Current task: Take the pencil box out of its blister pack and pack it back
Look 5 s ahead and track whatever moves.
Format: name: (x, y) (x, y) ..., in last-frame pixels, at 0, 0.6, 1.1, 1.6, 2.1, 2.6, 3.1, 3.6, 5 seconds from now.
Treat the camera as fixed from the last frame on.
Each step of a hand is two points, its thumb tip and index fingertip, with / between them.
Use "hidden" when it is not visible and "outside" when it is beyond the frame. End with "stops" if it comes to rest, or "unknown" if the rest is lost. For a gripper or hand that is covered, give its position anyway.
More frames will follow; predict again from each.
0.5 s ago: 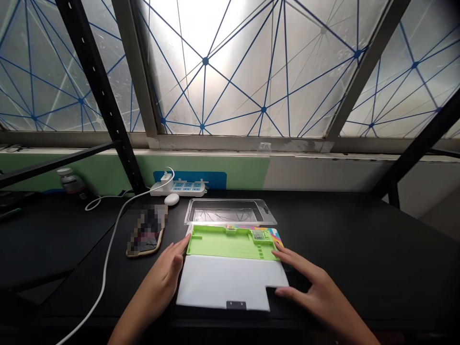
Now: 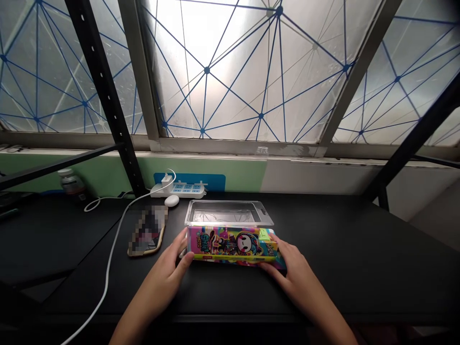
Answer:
colorful cartoon pencil box: (232, 244) (230, 221) (225, 210) (227, 211) (214, 211) (212, 212) (214, 214) (215, 217) (210, 224)
printed cardboard backing card: (237, 262) (237, 262) (237, 262) (235, 242) (237, 228) (247, 234) (270, 212) (280, 215) (246, 215)
clear plastic blister tray: (229, 213) (229, 213) (229, 213) (230, 212) (216, 212) (213, 212) (213, 215) (215, 218) (206, 223)
left hand: (191, 249)/(187, 227) (197, 227)/(189, 208) (204, 219)/(195, 204) (231, 208)/(225, 199) (218, 211)/(213, 201) (217, 213)/(212, 202) (217, 215)/(213, 204) (218, 218)/(215, 206) (194, 194)/(206, 192)
right hand: (266, 260)/(268, 236) (272, 241)/(268, 223) (252, 226)/(250, 210) (224, 258)/(218, 242) (234, 252)/(231, 239) (236, 243)/(244, 242) (260, 207)/(272, 216) (264, 208)/(271, 216) (242, 222)/(240, 206)

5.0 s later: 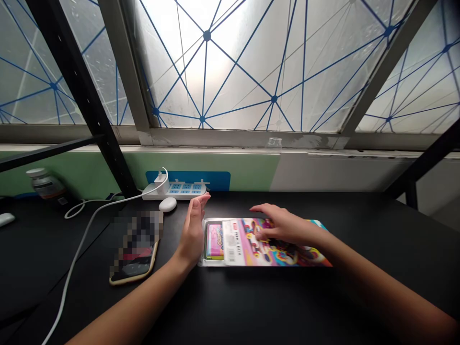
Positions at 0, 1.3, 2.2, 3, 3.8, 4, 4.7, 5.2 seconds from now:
colorful cartoon pencil box: (215, 241) (241, 225) (243, 228) (242, 232) hidden hidden (222, 231) (226, 228)
printed cardboard backing card: (275, 242) (241, 237) (247, 246) (241, 225) (238, 228) (247, 229) (285, 232) (286, 227)
clear plastic blister tray: (210, 241) (241, 222) (244, 229) (242, 233) hidden hidden (216, 230) (224, 228)
left hand: (193, 202)/(209, 197) (223, 230)/(228, 230) (234, 242)/(229, 211) (227, 240)/(227, 229) (240, 253)/(231, 217) (238, 254)/(227, 216) (239, 256)/(229, 214) (235, 247)/(235, 217)
right hand: (256, 235)/(250, 212) (261, 235)/(260, 237) (259, 227)/(257, 206) (259, 240)/(257, 229) (243, 264)/(231, 227) (256, 259)/(243, 230) (255, 257)/(243, 234) (243, 257)/(234, 221)

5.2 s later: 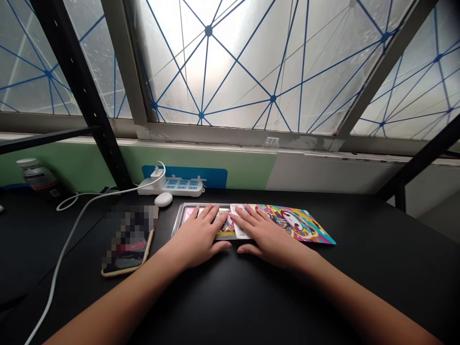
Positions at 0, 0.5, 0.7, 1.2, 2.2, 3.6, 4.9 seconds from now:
colorful cartoon pencil box: (221, 222) (215, 213) (215, 211) (224, 214) (225, 215) (224, 215) (236, 258)
printed cardboard backing card: (280, 223) (297, 220) (335, 226) (245, 276) (231, 253) (228, 234) (228, 234)
clear plastic blister tray: (219, 223) (215, 215) (215, 212) (228, 214) stops
left hand: (229, 241)/(230, 212) (218, 231)/(216, 206) (217, 222)/(215, 203) (216, 218)/(222, 211) (218, 219)/(223, 214) (217, 217)/(215, 204) (191, 283)/(197, 243)
right hand: (237, 251)/(229, 216) (272, 222)/(247, 210) (288, 217)/(260, 203) (183, 324)/(179, 274) (193, 281)/(191, 262) (238, 224)/(240, 207) (274, 282)/(268, 255)

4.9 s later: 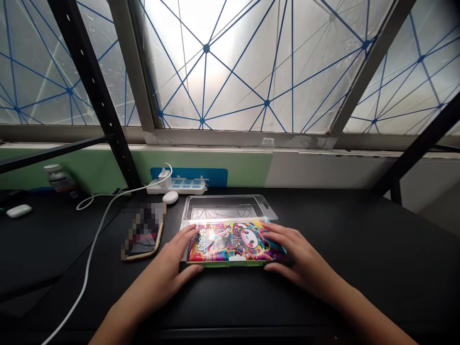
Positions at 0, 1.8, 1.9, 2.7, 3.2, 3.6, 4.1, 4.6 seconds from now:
colorful cartoon pencil box: (234, 243) (236, 248) (235, 251) (232, 252) (229, 245) (225, 247) (230, 250) (231, 240)
right hand: (268, 263)/(262, 240) (272, 240)/(270, 242) (269, 236)/(269, 242) (241, 246)/(241, 237) (224, 232)/(227, 230) (237, 260)/(239, 259) (278, 283)/(267, 232) (278, 244)/(271, 227)

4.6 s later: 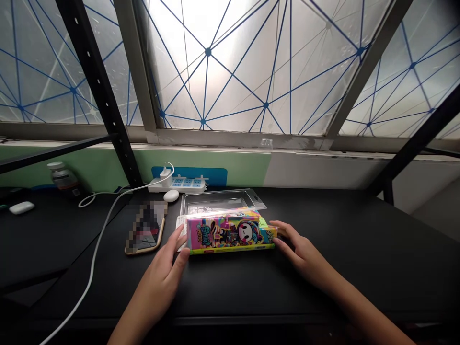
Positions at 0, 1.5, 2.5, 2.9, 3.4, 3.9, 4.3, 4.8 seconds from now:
colorful cartoon pencil box: (230, 235) (225, 200) (217, 201) (217, 202) (218, 204) (216, 206) (217, 213) (217, 212)
printed cardboard backing card: (224, 215) (221, 213) (232, 216) (237, 223) (249, 213) (269, 207) (272, 211) (279, 199)
clear plastic blister tray: (221, 202) (225, 199) (218, 202) (218, 202) (219, 203) (217, 206) (217, 213) (217, 211)
left hand: (186, 246)/(182, 226) (228, 207)/(225, 193) (224, 217)/(219, 201) (224, 216)/(218, 202) (221, 211)/(218, 205) (221, 218)/(219, 208) (223, 221)/(221, 217) (222, 221)/(226, 210)
right hand: (275, 239)/(269, 224) (238, 226)/(232, 215) (239, 227)/(238, 220) (239, 228)/(246, 229) (258, 214)/(266, 222) (272, 198)/(274, 204) (256, 205)/(261, 211) (266, 198)/(274, 208)

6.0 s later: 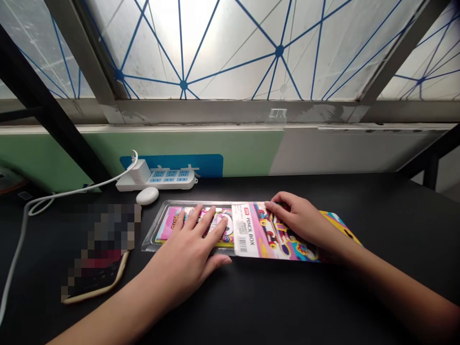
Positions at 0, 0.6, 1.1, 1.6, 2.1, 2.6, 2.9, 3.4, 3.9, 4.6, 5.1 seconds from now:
colorful cartoon pencil box: (210, 227) (233, 234) (215, 237) hidden hidden hidden hidden (232, 223) (235, 231) stops
printed cardboard backing card: (295, 233) (312, 233) (306, 231) (248, 232) (252, 238) (248, 242) (248, 237) (243, 232) (242, 260) (245, 254) (246, 256)
clear plastic blister tray: (208, 228) (233, 236) (213, 238) hidden hidden hidden hidden (232, 221) (236, 233) stops
left hand: (225, 256)/(227, 222) (206, 216)/(205, 197) (192, 210)/(198, 193) (156, 195)/(182, 186) (194, 215)/(186, 198) (192, 211)/(184, 200) (191, 202)/(192, 210) (172, 210)/(190, 221) (225, 253)/(225, 222) (217, 250)/(222, 218) (216, 248)/(236, 228)
right hand: (265, 203)/(272, 212) (280, 212)/(283, 209) (260, 211)/(263, 199) (209, 214)/(217, 204) (264, 216)/(261, 209) (262, 220)/(259, 213) (262, 220)/(268, 208) (274, 225)/(282, 227) (257, 255)/(245, 247) (262, 227)/(259, 203) (259, 230)/(258, 213)

